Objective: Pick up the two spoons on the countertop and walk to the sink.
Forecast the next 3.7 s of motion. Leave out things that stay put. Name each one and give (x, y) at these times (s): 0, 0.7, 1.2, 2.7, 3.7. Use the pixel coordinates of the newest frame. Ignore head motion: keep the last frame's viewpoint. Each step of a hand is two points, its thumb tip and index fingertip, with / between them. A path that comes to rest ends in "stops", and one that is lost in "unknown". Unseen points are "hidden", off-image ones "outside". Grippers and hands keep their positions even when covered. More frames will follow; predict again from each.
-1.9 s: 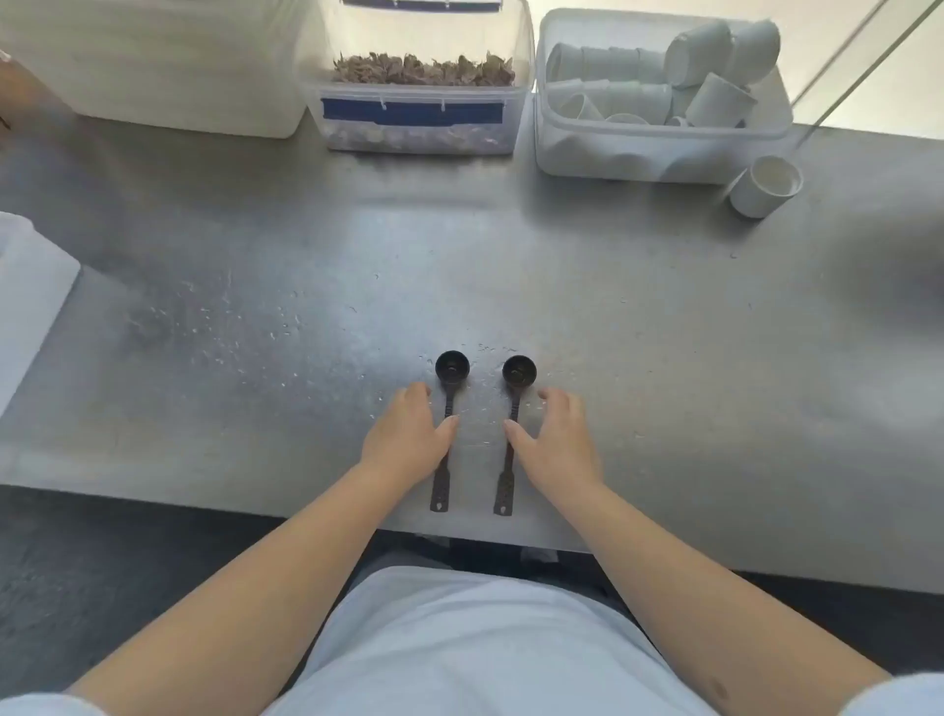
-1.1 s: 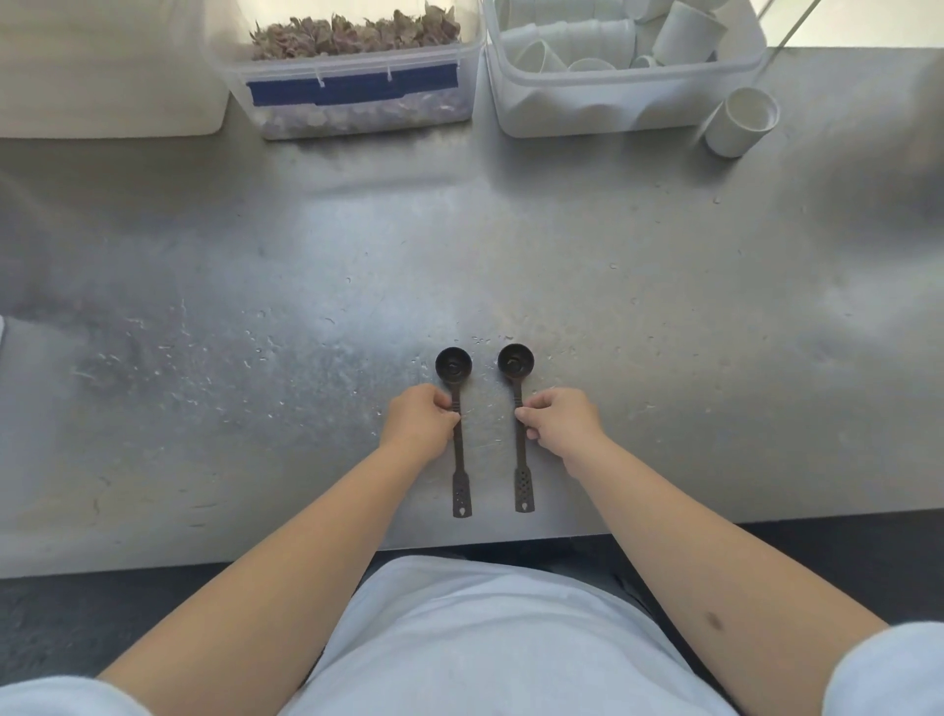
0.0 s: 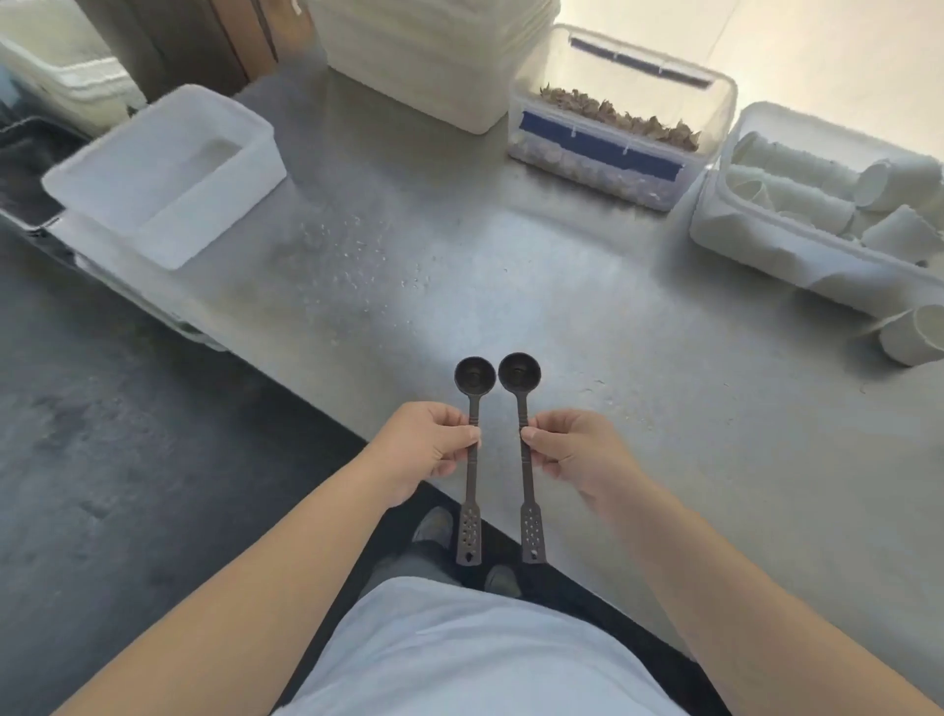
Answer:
dark brown long-handled measuring spoon: (472, 461) outside outside hidden outside
dark brown long-handled measuring spoon: (527, 458) outside outside hidden outside
left hand: (478, 433)/(479, 437) outside outside unknown
right hand: (519, 434)/(518, 439) (167, 698)/outside outside unknown

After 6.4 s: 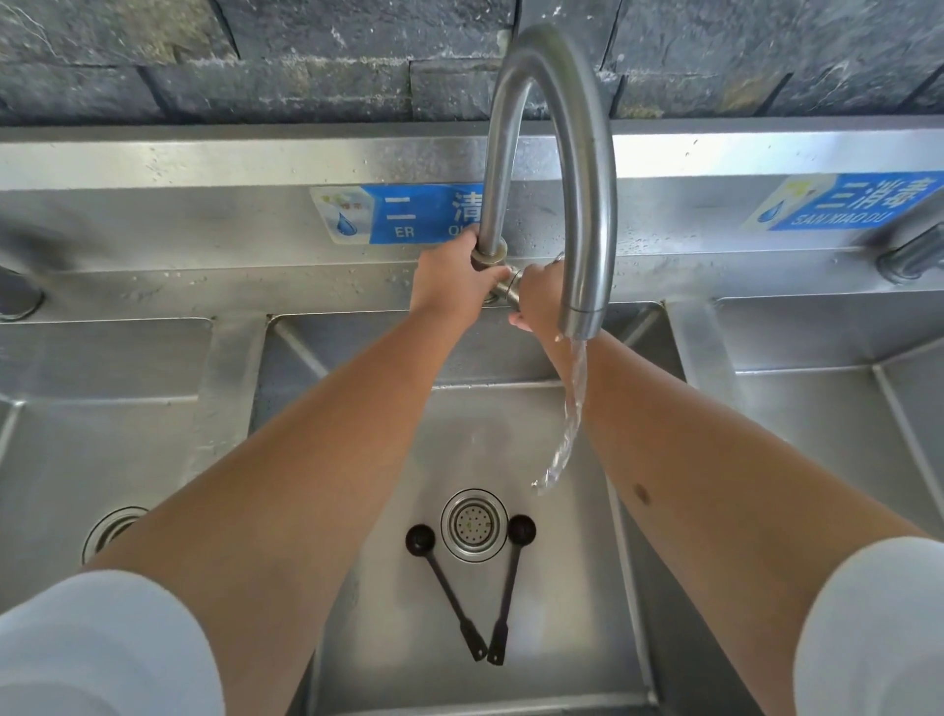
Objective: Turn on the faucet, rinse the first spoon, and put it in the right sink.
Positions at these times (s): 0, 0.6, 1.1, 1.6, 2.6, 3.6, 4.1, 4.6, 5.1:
dark brown long-handled measuring spoon: (509, 589) (509, 589) (516, 590) (525, 615) (564, 535) (587, 522) (577, 498) (542, 443) (500, 378)
left hand: (505, 265)/(496, 246) (501, 332)/(461, 290) (515, 562)/(518, 556) (512, 590)/(523, 595) (523, 453)/(519, 423) (533, 436)/(550, 401) (534, 418)/(548, 416) (536, 421)/(540, 408) (491, 395)/(492, 359)

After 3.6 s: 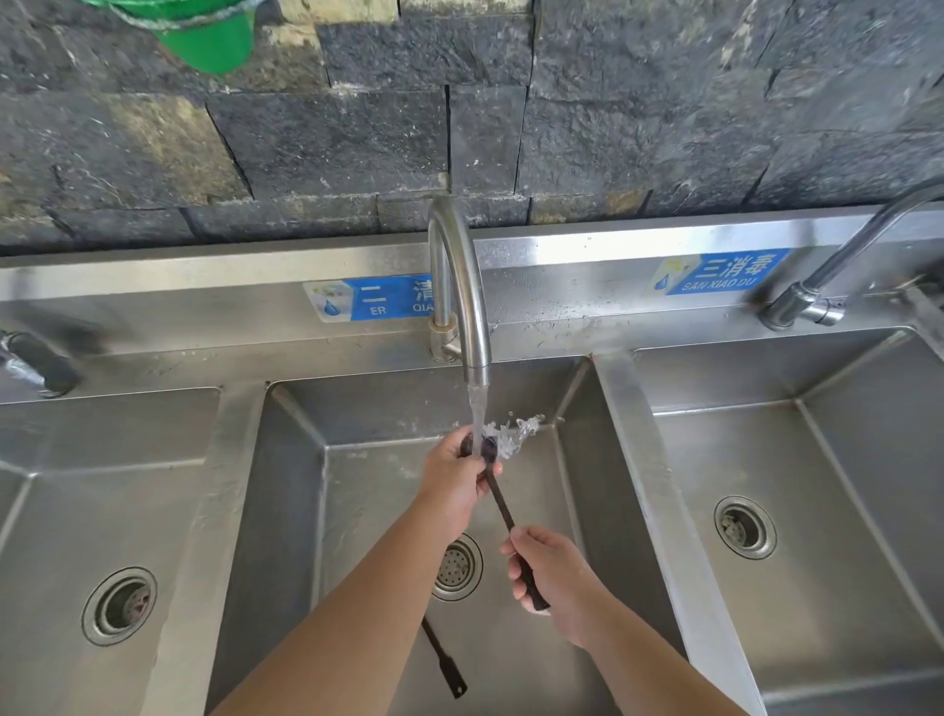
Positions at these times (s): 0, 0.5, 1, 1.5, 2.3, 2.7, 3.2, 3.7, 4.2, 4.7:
dark brown long-handled measuring spoon: (509, 521) (502, 503) (473, 462) (437, 414) (517, 518) (484, 469) (443, 401) (464, 438) (528, 575) (596, 648)
left hand: (483, 468)/(494, 438) (483, 452)/(495, 451) (482, 454)/(486, 444) (445, 434)/(446, 406) (490, 444)/(487, 424) (474, 436)/(479, 425) (448, 416)/(457, 398) (473, 462)/(479, 449) (527, 577)/(541, 573) (598, 644)/(603, 650)
right hand: (513, 534)/(506, 555) (506, 513)/(498, 536) (484, 479)/(473, 498) (452, 436)/(437, 448) (519, 556)/(511, 543) (499, 514)/(481, 491) (466, 442)/(443, 424) (480, 471)/(458, 452) (521, 618)/(514, 597) (590, 670)/(582, 670)

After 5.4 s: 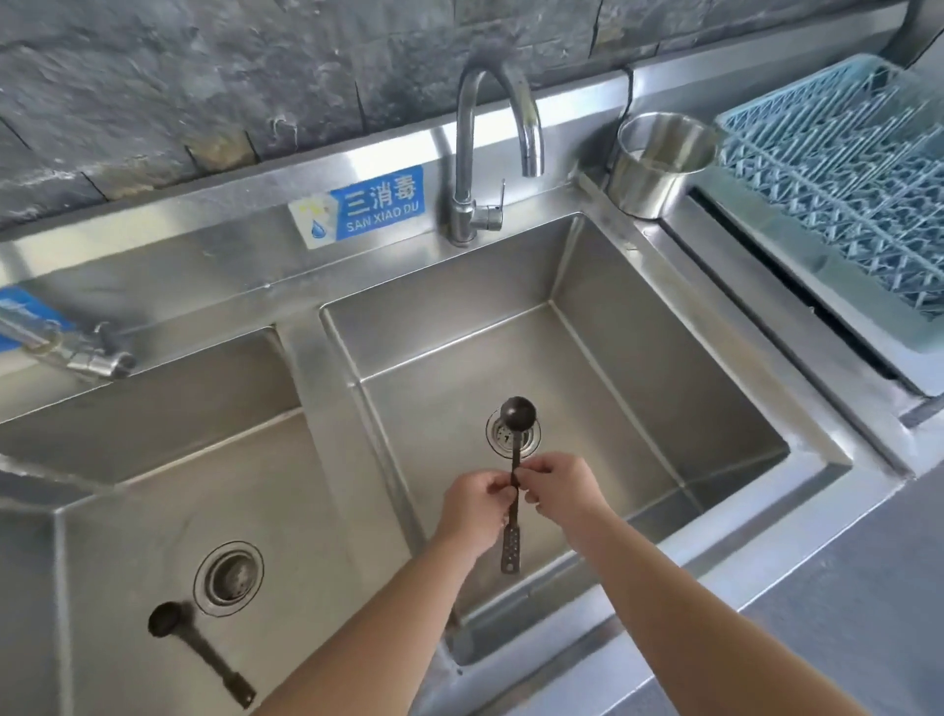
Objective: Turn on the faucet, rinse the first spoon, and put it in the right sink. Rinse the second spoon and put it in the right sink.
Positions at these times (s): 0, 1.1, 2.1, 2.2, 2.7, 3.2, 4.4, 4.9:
dark brown long-handled measuring spoon: (205, 652) (205, 652) (205, 652) (205, 652) (197, 654) (192, 569) (174, 520) (77, 478)
dark brown long-handled measuring spoon: (515, 484) (522, 509) (469, 513) stops
left hand: (506, 496)/(524, 498) (515, 495)/(503, 487) (111, 682)/(109, 647) (129, 679)/(134, 660) (186, 625)/(192, 630) (165, 524)/(179, 512) (122, 508)/(126, 477) outside
right hand: (516, 480)/(512, 486) (524, 489)/(525, 495) (136, 663)/(159, 588) (149, 662)/(174, 603) (188, 634)/(178, 648) (166, 549)/(160, 560) (162, 543)/(156, 533) (148, 468)/(144, 467)

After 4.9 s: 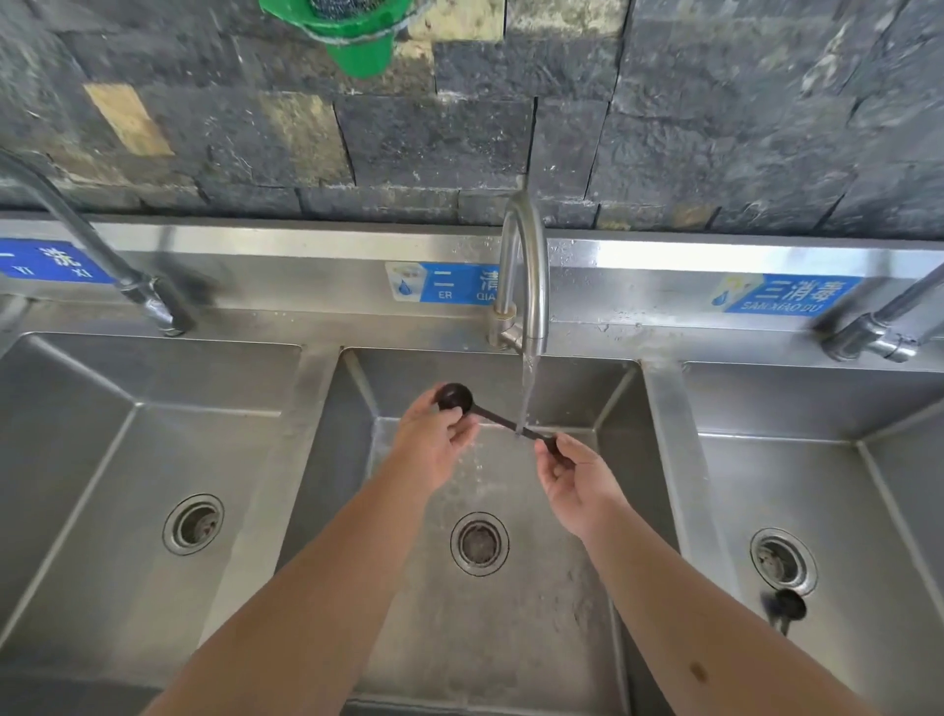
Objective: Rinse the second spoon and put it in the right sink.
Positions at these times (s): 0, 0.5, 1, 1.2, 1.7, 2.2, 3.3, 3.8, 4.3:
dark brown long-handled measuring spoon: (506, 424) (440, 415) (545, 451) (565, 474) (541, 454) (463, 397) (589, 517) (693, 565) (835, 602)
left hand: (464, 416)/(448, 389) (388, 420)/(376, 395) (492, 419)/(494, 426) (509, 424)/(511, 423) (510, 426)/(515, 418) (480, 415)/(481, 407) (583, 510)/(589, 500) (684, 561)/(694, 546) (827, 598)/(831, 591)
right hand: (550, 441)/(551, 439) (504, 433)/(487, 415) (601, 473)/(589, 460) (609, 528)/(597, 492) (580, 511)/(584, 481) (503, 442)/(509, 413) (603, 570)/(601, 553) (706, 599)/(706, 591) (835, 596)/(819, 589)

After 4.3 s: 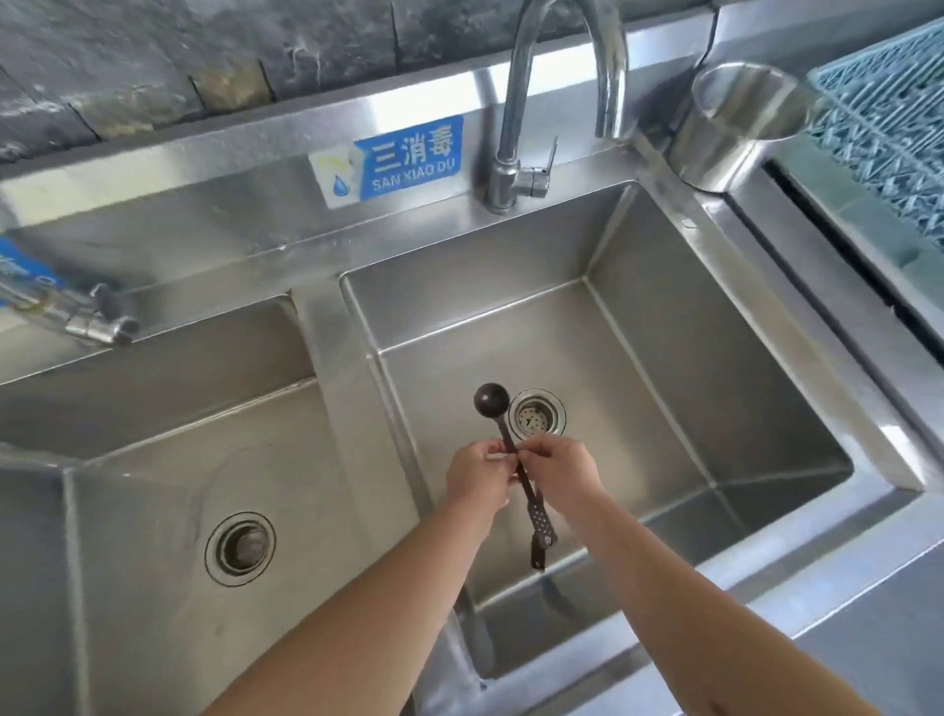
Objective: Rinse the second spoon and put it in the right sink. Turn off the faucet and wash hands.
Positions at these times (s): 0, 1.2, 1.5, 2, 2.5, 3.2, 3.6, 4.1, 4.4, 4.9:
dark brown long-handled measuring spoon: (518, 465) (509, 490) (486, 478) stops
steel faucet lever handle: (115, 325) (115, 325) (115, 325) (115, 325) (115, 325) (149, 324) (133, 325) (112, 327) stops
left hand: (517, 462)/(518, 454) (511, 436)/(491, 424) (394, 409)/(371, 364) (45, 548)/(7, 494) (1, 476)/outside (66, 371)/(54, 291) (62, 405)/(51, 303) (38, 552)/(25, 475) (87, 632)/(80, 539) (317, 580)/(306, 495)
right hand: (523, 457)/(510, 456) (511, 465)/(505, 468) (408, 440)/(413, 395) (57, 535)/(65, 473) (18, 434)/(73, 390) (112, 341)/(135, 314) unknown

